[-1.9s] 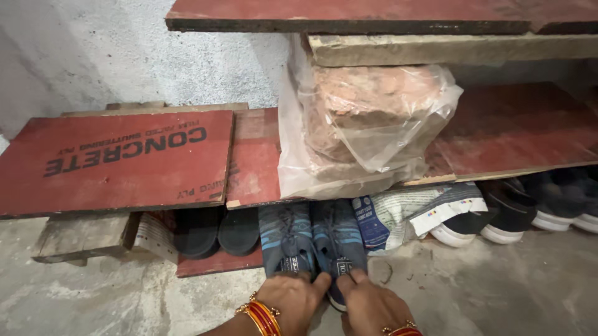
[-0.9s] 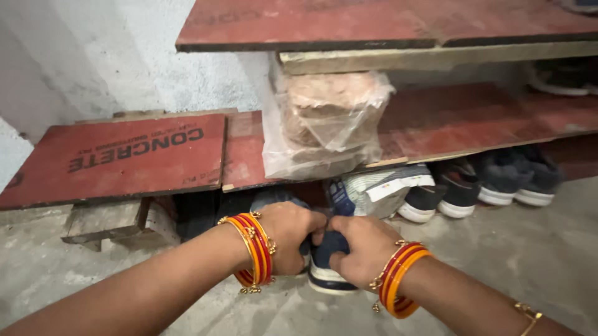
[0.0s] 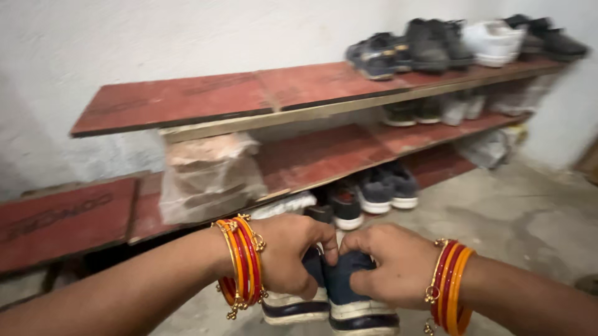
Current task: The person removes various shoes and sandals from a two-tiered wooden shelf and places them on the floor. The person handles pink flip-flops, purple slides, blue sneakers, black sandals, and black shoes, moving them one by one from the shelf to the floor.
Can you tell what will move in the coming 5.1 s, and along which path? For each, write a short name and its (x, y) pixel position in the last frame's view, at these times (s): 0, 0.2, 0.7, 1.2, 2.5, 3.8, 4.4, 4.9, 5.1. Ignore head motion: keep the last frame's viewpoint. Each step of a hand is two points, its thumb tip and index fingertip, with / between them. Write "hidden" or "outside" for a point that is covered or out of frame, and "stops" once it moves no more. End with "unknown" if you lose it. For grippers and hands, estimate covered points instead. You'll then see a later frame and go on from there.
blue sneaker with white sole: (296, 294) (341, 286) (513, 279) outside outside outside outside outside outside
blue sneaker with white sole: (357, 289) (419, 289) outside outside outside outside outside outside hidden
left hand: (309, 296)/(329, 265) (369, 288)/(385, 256) outside outside outside outside outside outside outside
right hand: (356, 283)/(337, 269) (419, 280)/(403, 263) outside outside outside outside outside outside outside

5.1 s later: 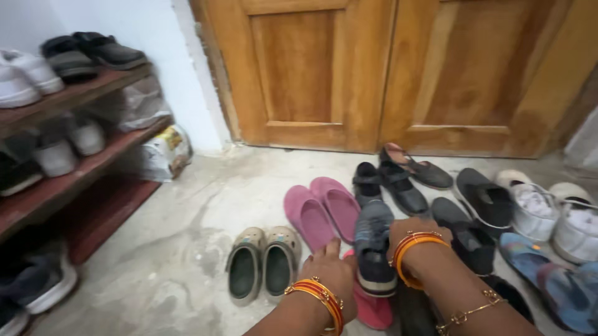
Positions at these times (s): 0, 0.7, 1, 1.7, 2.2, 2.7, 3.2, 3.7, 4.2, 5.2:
left hand: (344, 298)/(347, 260) (260, 287)/(267, 245) (162, 309)/(179, 265) outside outside unknown
right hand: (397, 259)/(402, 241) (343, 233)/(353, 215) (264, 253)/(279, 223) outside/(40, 270) outside outside outside unknown

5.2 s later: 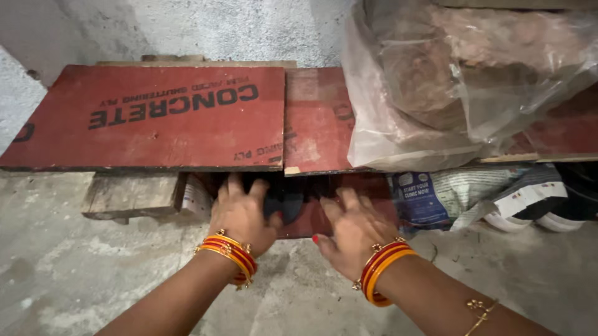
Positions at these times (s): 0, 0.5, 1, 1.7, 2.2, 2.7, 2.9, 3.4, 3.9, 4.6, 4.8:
black strapped sandal: (229, 185) (229, 185) (228, 189) (248, 199) (258, 192) (255, 189) (256, 189) (258, 198) (253, 204) (245, 208) (243, 210)
black strapped sandal: (285, 198) (285, 198) (285, 198) (313, 199) (311, 196) (307, 195) (308, 197) (308, 205) (306, 206) (309, 212) (305, 220)
left hand: (277, 218)/(264, 178) (276, 213)/(264, 173) (277, 199)/(262, 186) (306, 204)/(288, 177) (300, 226)/(286, 172) (295, 238)/(294, 172) (287, 248)/(295, 177) (284, 261)/(294, 197) (296, 248)/(289, 206) (289, 259)/(260, 191) (291, 257)/(264, 194)
right hand: (321, 241)/(326, 196) (307, 240)/(318, 191) (301, 231)/(319, 193) (307, 231)/(319, 191) (317, 230)/(329, 192) (303, 228)/(330, 195) (306, 229)/(332, 202) (304, 239)/(325, 204) (301, 256)/(325, 219) (309, 259)/(329, 222) (304, 263)/(325, 220)

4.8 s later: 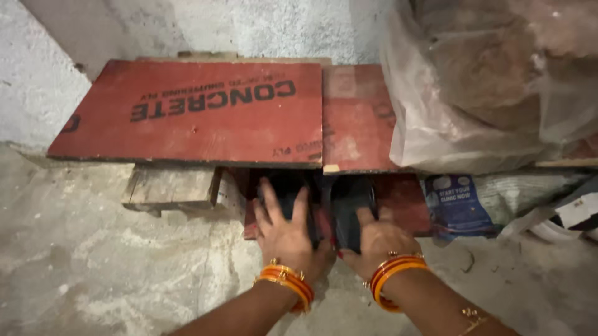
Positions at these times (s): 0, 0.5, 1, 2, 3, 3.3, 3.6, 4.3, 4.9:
black strapped sandal: (286, 198) (294, 200) (293, 197) (351, 237) outside hidden hidden hidden hidden
black strapped sandal: (351, 210) (354, 208) (355, 207) (460, 277) outside hidden hidden hidden hidden
left hand: (329, 248)/(303, 184) (329, 250)/(314, 190) (333, 244)/(316, 185) (408, 319)/(381, 233) outside unknown
right hand: (343, 255)/(363, 213) (342, 261)/(364, 218) (347, 258)/(364, 215) outside/(463, 293) outside unknown

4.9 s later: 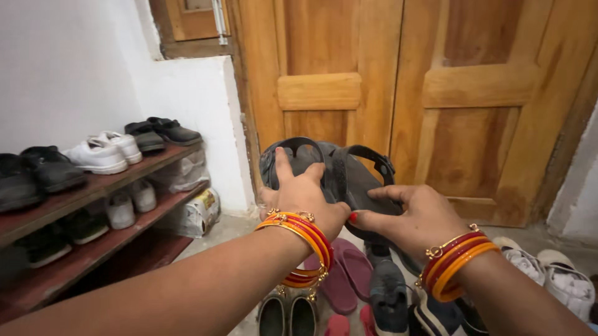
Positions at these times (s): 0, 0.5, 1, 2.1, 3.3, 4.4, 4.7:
black strapped sandal: (293, 170) (314, 184) (353, 197) (349, 214) (307, 254) (312, 253) (315, 255)
black strapped sandal: (361, 191) (381, 198) (425, 208) (405, 220) (344, 243) (345, 236) (341, 229)
left hand: (346, 215)/(324, 169) (362, 222)/(342, 182) (397, 241)/(381, 203) (387, 248)/(375, 224) (336, 278)/(326, 258) (330, 292)/(321, 266) (329, 284)/(319, 257)
right hand: (352, 217)/(377, 195) (371, 227)/(389, 207) (412, 247)/(427, 225) (395, 261)/(406, 240) (342, 281)/(351, 261) (350, 283)/(354, 268) (349, 283)/(352, 267)

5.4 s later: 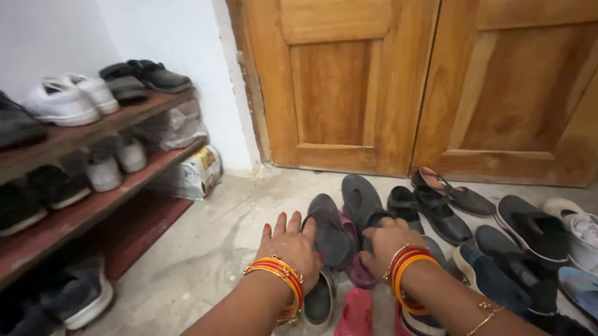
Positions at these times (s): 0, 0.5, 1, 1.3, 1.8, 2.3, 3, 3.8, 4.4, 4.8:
left hand: (316, 259)/(307, 218) (275, 258)/(270, 210) (233, 259)/(232, 207) (182, 256)/(188, 200) outside outside outside outside outside outside
right hand: (363, 258)/(368, 233) (345, 246)/(352, 224) (308, 245)/(319, 224) (289, 246)/(308, 220) (145, 258)/(178, 220) outside outside outside outside outside

